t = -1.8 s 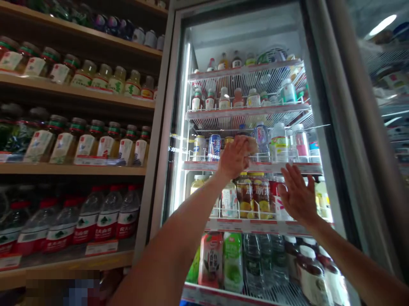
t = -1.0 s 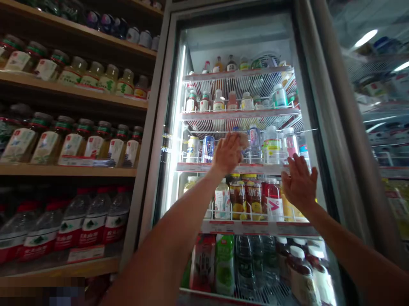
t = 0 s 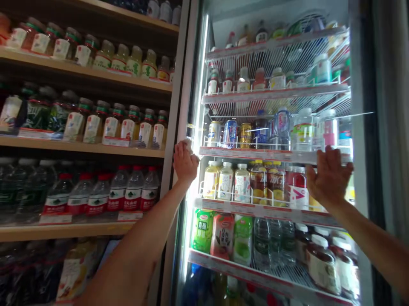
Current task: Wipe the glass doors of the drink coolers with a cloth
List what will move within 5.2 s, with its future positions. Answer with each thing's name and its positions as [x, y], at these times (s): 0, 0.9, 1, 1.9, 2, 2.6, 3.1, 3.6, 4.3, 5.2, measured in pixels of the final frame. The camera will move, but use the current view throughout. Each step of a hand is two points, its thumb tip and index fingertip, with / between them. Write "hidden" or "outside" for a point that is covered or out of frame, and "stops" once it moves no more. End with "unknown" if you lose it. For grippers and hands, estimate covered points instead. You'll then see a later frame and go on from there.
beige cleaning cloth: [187, 149] [240, 204] [246, 218] [204, 189] [204, 190] [218, 190] [289, 234] [201, 218] [191, 230] [253, 205]
left hand: [191, 154]/[186, 143] [236, 216]/[240, 201] [239, 230]/[245, 216] [209, 201]/[205, 186] [212, 198]/[208, 184] [220, 200]/[216, 184] [282, 246]/[290, 232] [209, 230]/[207, 215] [198, 244]/[198, 228] [252, 218]/[248, 199]
right hand: [309, 166]/[319, 149] [262, 206]/[262, 186] [258, 211]/[257, 192] [286, 225]/[292, 207] [297, 227]/[304, 207] [329, 237]/[339, 217] [302, 241]/[306, 220] [306, 254]/[310, 232] [289, 271]/[290, 248] [263, 252]/[260, 232]

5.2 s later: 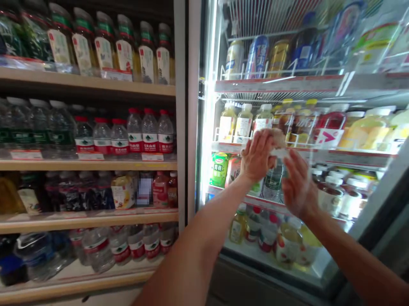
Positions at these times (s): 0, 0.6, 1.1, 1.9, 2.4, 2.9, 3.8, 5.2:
beige cleaning cloth: [275, 142] [322, 140] [269, 167] [269, 195] [300, 199] [404, 202] [305, 157] [345, 115]
left hand: [271, 154]/[269, 136] [236, 164]/[225, 141] [237, 172]/[227, 150] unknown
right hand: [283, 178]/[288, 157] [301, 153]/[311, 134] [260, 179]/[256, 165] [268, 208]/[260, 197] [283, 207]/[290, 194] [358, 196]/[390, 186] [293, 172]/[292, 156] [324, 131]/[328, 110]

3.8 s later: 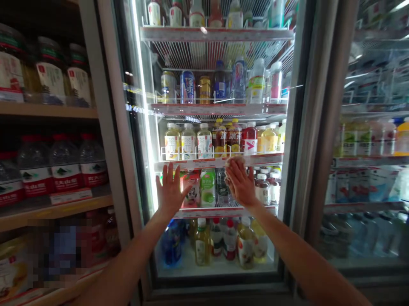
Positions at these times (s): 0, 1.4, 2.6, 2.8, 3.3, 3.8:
beige cleaning cloth: [235, 167] [249, 133] [206, 105] [196, 129] [175, 145] [138, 159]
left hand: [192, 183]/[179, 164] [179, 160]/[170, 144] [183, 149]/[169, 129] [173, 150]/[156, 129] [160, 168]/[148, 148] [127, 197]/[121, 175]
right hand: [230, 180]/[225, 167] [240, 145]/[239, 130] [193, 130]/[188, 115] [201, 142]/[192, 128] [179, 160]/[167, 151] [143, 175]/[131, 167]

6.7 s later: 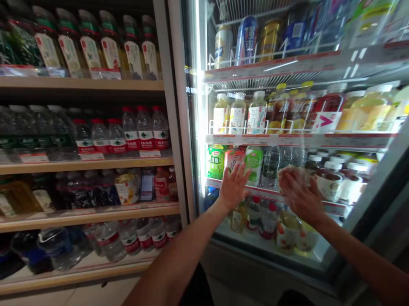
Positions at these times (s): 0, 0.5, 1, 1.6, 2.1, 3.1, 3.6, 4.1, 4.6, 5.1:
beige cleaning cloth: [291, 179] [256, 176] [239, 175] [308, 63] outside outside outside outside outside outside
left hand: [248, 190]/[248, 169] [234, 179]/[227, 158] [222, 178]/[217, 157] [229, 128]/[212, 96] outside outside outside outside outside outside
right hand: [289, 187]/[283, 175] [261, 185]/[249, 176] [247, 183]/[235, 174] [275, 106]/[279, 76] outside outside outside outside outside outside

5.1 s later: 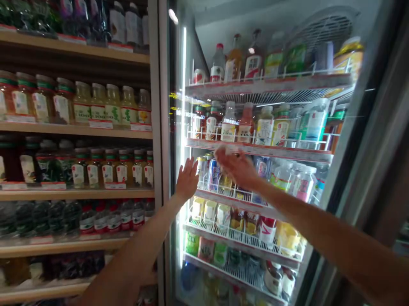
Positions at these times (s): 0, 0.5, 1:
beige cleaning cloth: [223, 156] [220, 165] [266, 132]
left hand: [197, 172]/[199, 160] [178, 188]/[187, 175] [219, 184]/[214, 168]
right hand: [226, 165]/[218, 154] [218, 182]/[209, 173] [258, 162]/[249, 150]

